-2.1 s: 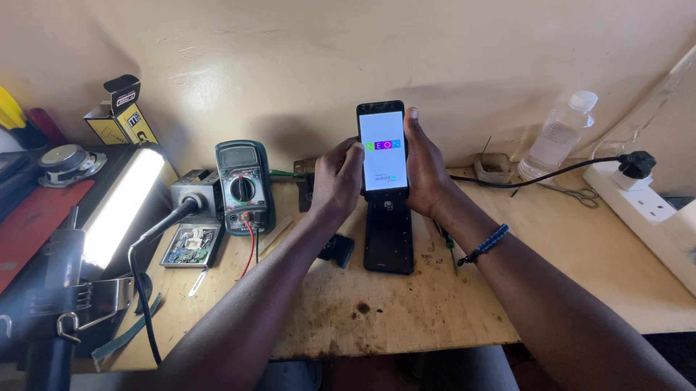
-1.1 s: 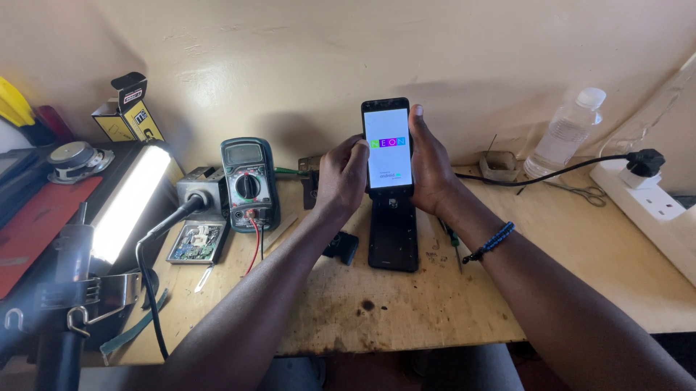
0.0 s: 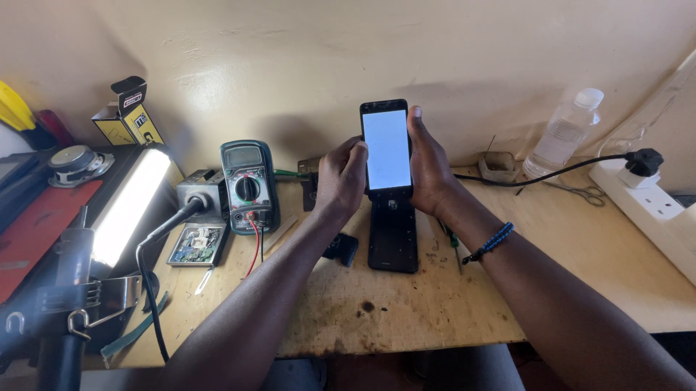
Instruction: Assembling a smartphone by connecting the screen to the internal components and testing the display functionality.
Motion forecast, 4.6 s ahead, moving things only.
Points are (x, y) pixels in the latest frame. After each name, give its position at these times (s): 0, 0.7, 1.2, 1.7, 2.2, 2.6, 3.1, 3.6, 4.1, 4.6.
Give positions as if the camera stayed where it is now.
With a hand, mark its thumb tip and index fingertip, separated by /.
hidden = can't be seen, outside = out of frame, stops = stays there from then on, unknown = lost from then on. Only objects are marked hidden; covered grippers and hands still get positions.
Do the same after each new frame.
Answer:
left hand: (360, 146)/(371, 168) (360, 148)/(370, 170) (360, 147)/(373, 168) (362, 149)/(373, 169) (363, 149)/(373, 169) (362, 148)/(374, 168) (363, 149)/(375, 169) (363, 150)/(374, 169) (366, 144)/(381, 160) (365, 142)/(382, 155)

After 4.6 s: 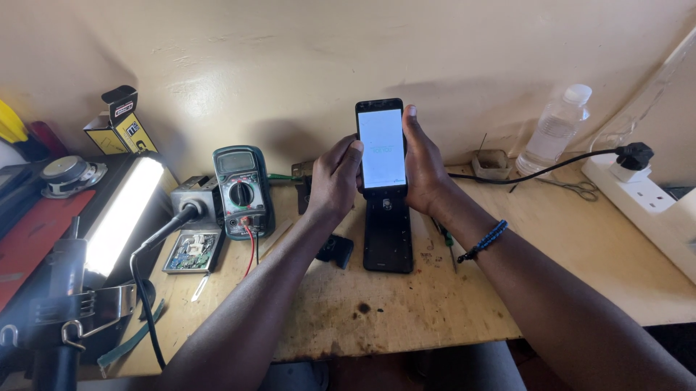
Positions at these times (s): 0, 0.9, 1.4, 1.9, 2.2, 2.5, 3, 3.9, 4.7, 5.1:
left hand: (356, 144)/(373, 157) (357, 144)/(370, 166) (355, 146)/(371, 152) (356, 147)/(371, 145) (354, 146)/(370, 143) (355, 147)/(372, 148) (355, 144)/(372, 159) (357, 145)/(374, 149) (356, 144)/(372, 161) (356, 144)/(369, 165)

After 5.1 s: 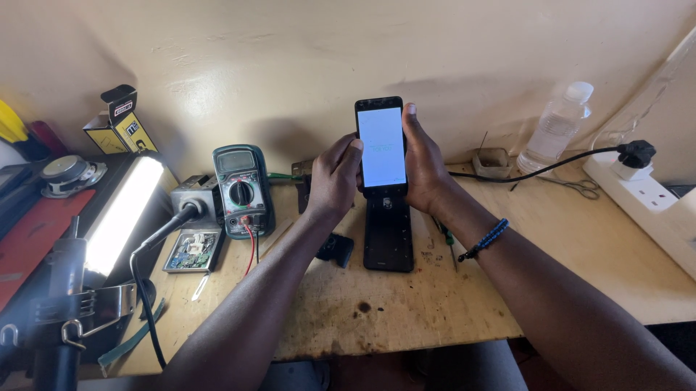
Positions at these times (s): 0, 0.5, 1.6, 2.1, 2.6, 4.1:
left hand: (355, 143)/(369, 163) (355, 143)/(371, 161) (353, 144)/(369, 146) (354, 144)/(371, 153) (355, 144)/(371, 157) (355, 144)/(367, 165)

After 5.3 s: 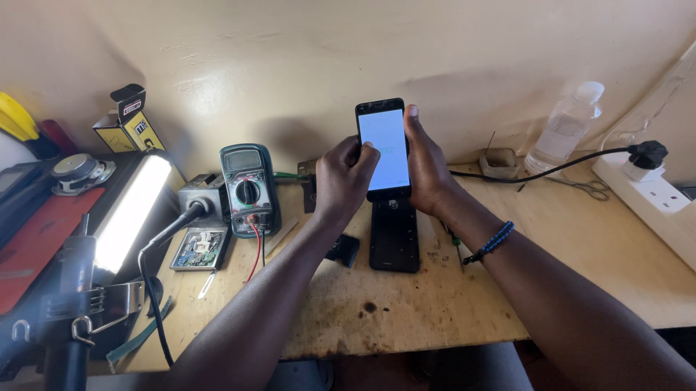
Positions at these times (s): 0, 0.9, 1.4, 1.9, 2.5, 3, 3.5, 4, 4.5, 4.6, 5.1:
left hand: (368, 143)/(367, 171) (366, 145)/(362, 173) (361, 155)/(369, 166) (363, 151)/(374, 164) (364, 146)/(380, 155) (363, 145)/(381, 150) (363, 145)/(380, 148) (363, 145)/(379, 155) (364, 145)/(378, 158) (363, 144)/(377, 158) (363, 146)/(381, 152)

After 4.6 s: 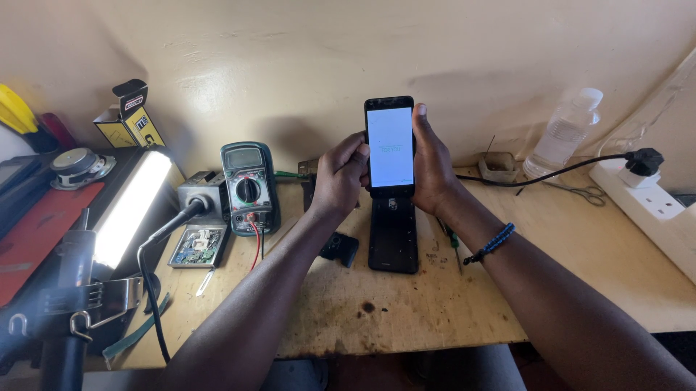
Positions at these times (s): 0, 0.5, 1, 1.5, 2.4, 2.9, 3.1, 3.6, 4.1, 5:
left hand: (364, 146)/(377, 159) (364, 148)/(382, 154) (365, 146)/(383, 155) (362, 149)/(381, 158) (365, 148)/(373, 164) (365, 149)/(372, 165) (365, 149)/(367, 167) (365, 149)/(363, 168) (365, 150)/(363, 168) (373, 150)/(384, 140)
right hand: (418, 108)/(379, 113) (418, 108)/(379, 112) (416, 111)/(380, 112) (414, 113)/(379, 112) (420, 111)/(379, 124) (420, 109)/(378, 127) (420, 112)/(376, 127) (422, 111)/(377, 126) (421, 111)/(377, 127) (419, 107)/(384, 121)

